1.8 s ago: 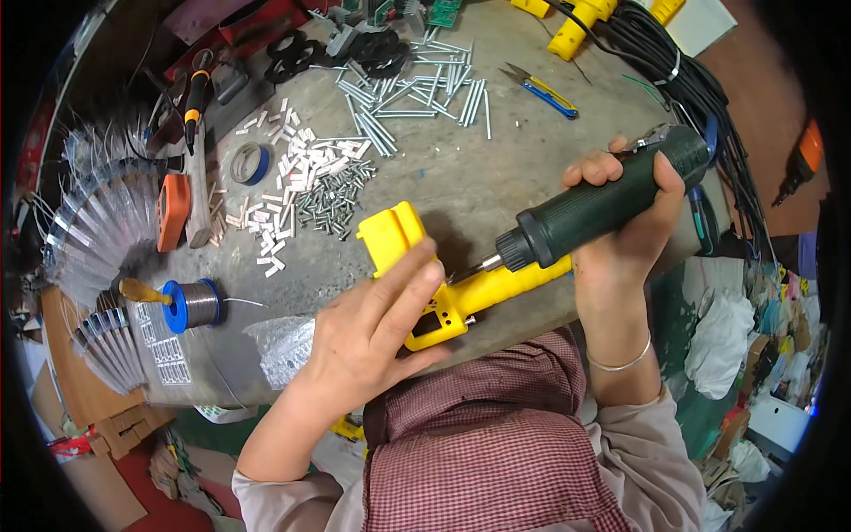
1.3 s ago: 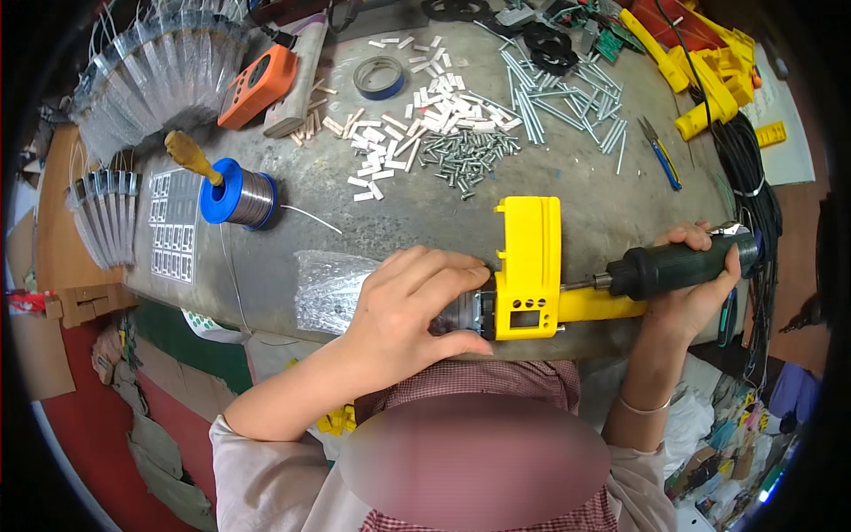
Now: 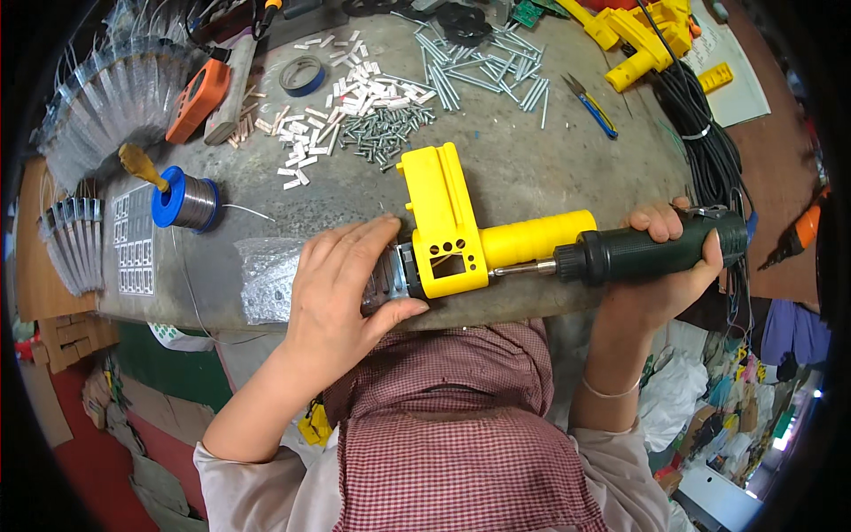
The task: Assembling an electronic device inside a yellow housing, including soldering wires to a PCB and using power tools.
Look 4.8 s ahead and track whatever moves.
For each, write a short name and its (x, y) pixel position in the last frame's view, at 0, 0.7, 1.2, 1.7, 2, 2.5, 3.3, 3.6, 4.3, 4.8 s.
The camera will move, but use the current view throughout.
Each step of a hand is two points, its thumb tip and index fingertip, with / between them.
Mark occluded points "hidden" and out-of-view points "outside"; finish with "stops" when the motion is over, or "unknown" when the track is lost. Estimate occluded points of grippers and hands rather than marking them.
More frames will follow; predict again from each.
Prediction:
yellow housing with metal blade: (445, 255) (450, 256) (449, 256) (433, 262) (380, 272) (386, 250) (373, 244) (368, 244) (378, 245) (390, 245)
dark green electric screwdriver: (638, 253) (640, 256) (634, 265) (650, 181) (640, 177) stops
bundle of black power cords: (701, 144) (701, 144) (701, 144) (701, 144) (702, 140) (687, 143) (728, 171) (701, 190) stops
white cord tie: (697, 134) (697, 134) (697, 134) (697, 134) (697, 134) (697, 134) (731, 159) (711, 176) (709, 174) (703, 176)
left hand: (420, 307)/(393, 227) (432, 312)/(405, 225) (429, 311)/(402, 223) (367, 321)/(379, 245) (304, 257)/(315, 248) (313, 251)/(323, 212) (312, 246)/(314, 215) (305, 244)/(304, 212) (313, 240)/(308, 208) (312, 247)/(319, 217)
right hand: (715, 237)/(684, 204) (715, 250)/(686, 223) (715, 261)/(690, 233) (643, 193)/(673, 163) (725, 153)/(735, 149) (700, 165)/(723, 148) (739, 203)/(754, 188) (714, 209)/(719, 208) (717, 183)/(711, 178) (717, 181)/(713, 177)

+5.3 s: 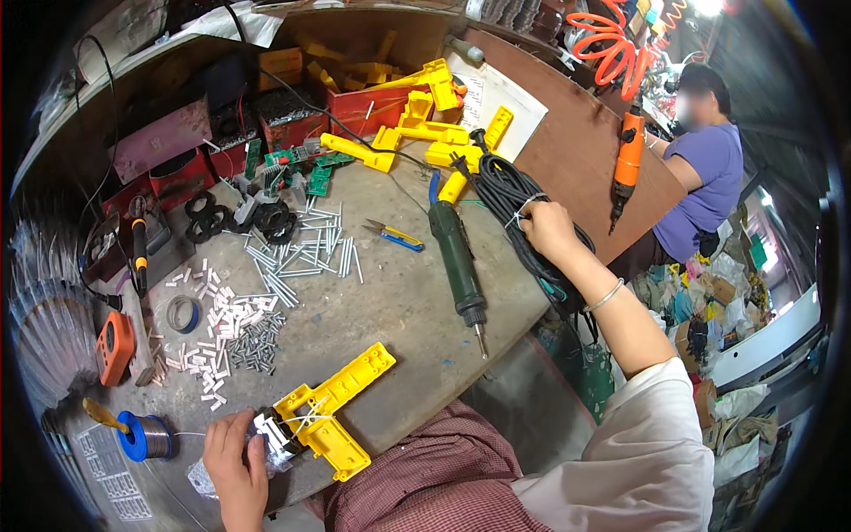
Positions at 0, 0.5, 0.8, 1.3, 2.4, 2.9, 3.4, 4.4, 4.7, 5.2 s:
yellow housing with metal blade: (306, 416) (308, 413) (300, 414) (286, 410) (302, 418) (292, 428) (307, 428) stops
bundle of black power cords: (521, 213) (528, 221) (527, 218) (528, 230) (530, 221) stops
white cord tie: (521, 209) (524, 219) (533, 219) (562, 216) hidden hidden hidden hidden hidden hidden
green circuit board with heatsink: hidden hidden hidden hidden hidden hidden (240, 186) (409, 377) (362, 364) (355, 392)
left hand: (253, 441)/(247, 419) (255, 440)/(247, 416) (252, 441)/(242, 416) (233, 436)/(224, 408) (314, 474)/(243, 406) (313, 469)/(264, 431) (324, 454)/(295, 429) (300, 456)/(311, 431) (269, 417)/(272, 404) (281, 420)/(281, 404)
right hand: (526, 220)/(527, 219) (537, 207)/(539, 214) (543, 204)/(545, 210) (526, 202)/(524, 202) unknown

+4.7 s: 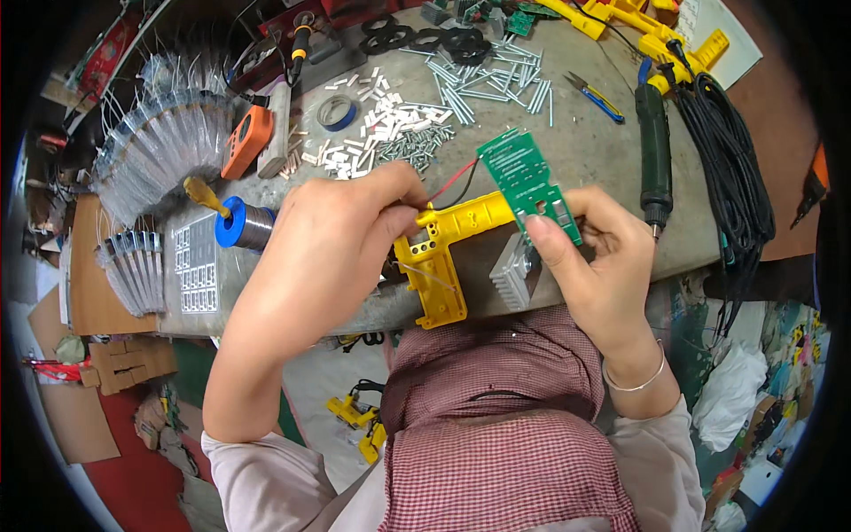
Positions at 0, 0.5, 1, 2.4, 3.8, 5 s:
green circuit board with heatsink: (529, 193) (507, 229) (484, 232) (476, 215) (476, 239) (457, 255)
left hand: (394, 216)/(404, 204) (406, 233)/(414, 216) (380, 244)/(394, 231) (368, 261)/(381, 245) (392, 270)/(395, 245) (414, 302)/(425, 277)
right hand: (531, 220)/(544, 219) (509, 261)/(522, 251) (490, 298)/(495, 237) (495, 299)/(481, 236) (496, 292)/(480, 237) (480, 285)/(468, 242)

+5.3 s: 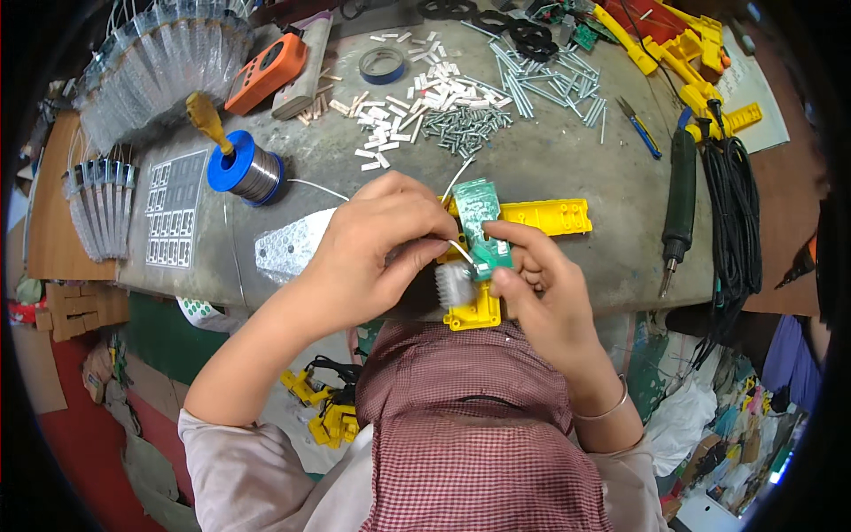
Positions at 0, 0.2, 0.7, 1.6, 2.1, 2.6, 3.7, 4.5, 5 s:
black and orange soldering iron: outside outside outside outside outside (664, 64) (617, 164) (616, 180) (611, 171)
strand of solder wire: (235, 259) (235, 259) (235, 259) (235, 259) (241, 272) (247, 283) (324, 219) stops
left hand: (439, 253)/(444, 238) (456, 254)/(459, 239) (469, 259)/(467, 243) (465, 252)/(465, 247) (267, 242)/(259, 228) (310, 351)/(305, 325) (435, 252)/(446, 246) (443, 258)/(462, 247) (447, 262)/(462, 250)
right hand: (489, 274)/(486, 222) (495, 277)/(493, 233) (497, 270)/(507, 268) (512, 34)/(513, 16) outside (683, 31)/(667, 18) (638, 110)/(620, 113) (642, 127)/(629, 130) (629, 121)/(620, 129)

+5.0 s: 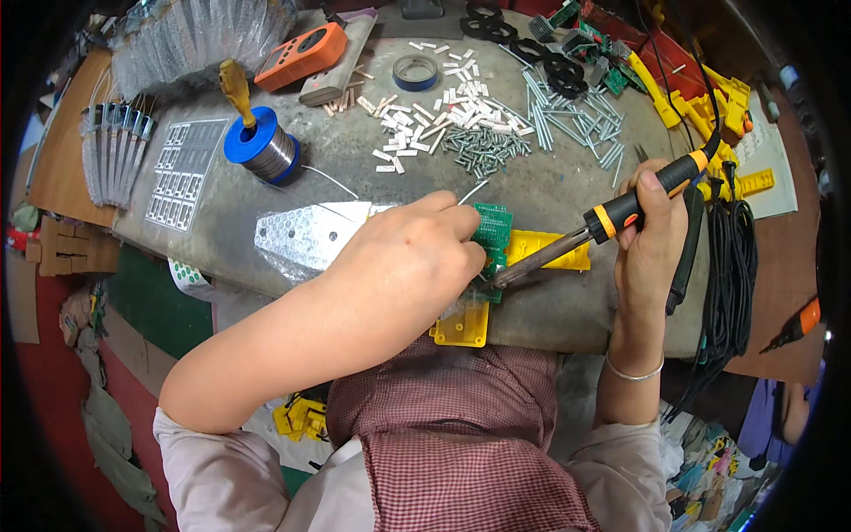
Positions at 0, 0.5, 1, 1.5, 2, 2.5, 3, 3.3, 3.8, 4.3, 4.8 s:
black and orange soldering iron: (618, 214) (614, 212) (612, 209) (604, 201) (602, 200) (608, 205) (622, 210) (622, 210) (622, 210) (635, 212) (627, 206)
strand of solder wire: (332, 211) (329, 209) (324, 212) (324, 210) (328, 210) (329, 210) (329, 211) (330, 210) (325, 213) (298, 186) hidden
left hand: (443, 276)/(461, 267) (453, 264)/(463, 256) (451, 267)/(461, 255) (446, 267)/(451, 257) (448, 267)/(452, 259) (447, 264)/(448, 257) (446, 263)/(447, 256) (445, 264)/(445, 257) (449, 267)/(451, 257) (344, 234)/(348, 224) (462, 204)/(459, 191)
right hand: (643, 169)/(633, 176) (642, 167)/(630, 174) (643, 164)/(630, 174) (631, 156)/(618, 167) (624, 154)/(615, 169) (631, 161)/(620, 172) (644, 166)/(634, 171) (647, 166)/(634, 174) (647, 167)/(635, 172) (658, 167)/(641, 171) (645, 161)/(633, 163)

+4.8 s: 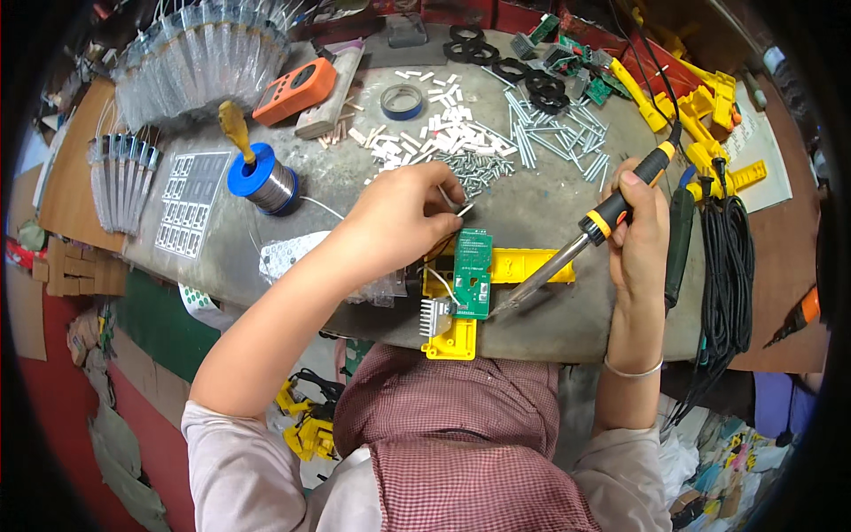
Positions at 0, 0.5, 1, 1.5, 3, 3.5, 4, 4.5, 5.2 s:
black and orange soldering iron: (608, 215) (607, 214) (610, 218) (614, 215) (641, 177) (637, 178) (635, 176) (637, 177) (651, 198)
strand of solder wire: hidden hidden hidden (285, 277) (462, 223) (453, 231) (465, 221) (288, 202) (272, 244)
left hand: (452, 224)/(449, 212) (454, 259)/(473, 244) (471, 277)/(471, 265) (356, 356)/(371, 325) (436, 217)/(444, 206) (435, 225)/(447, 214) (440, 225)/(450, 213) (365, 210)/(371, 202) (455, 260)/(460, 245)
right hand: (626, 169)/(616, 172) (627, 168)/(614, 173) (629, 169)/(616, 171) (632, 165)/(618, 169) (670, 131)/(663, 139) (664, 136)/(662, 142) (663, 133)/(661, 141) (665, 132)/(661, 142) (681, 149)/(669, 152)

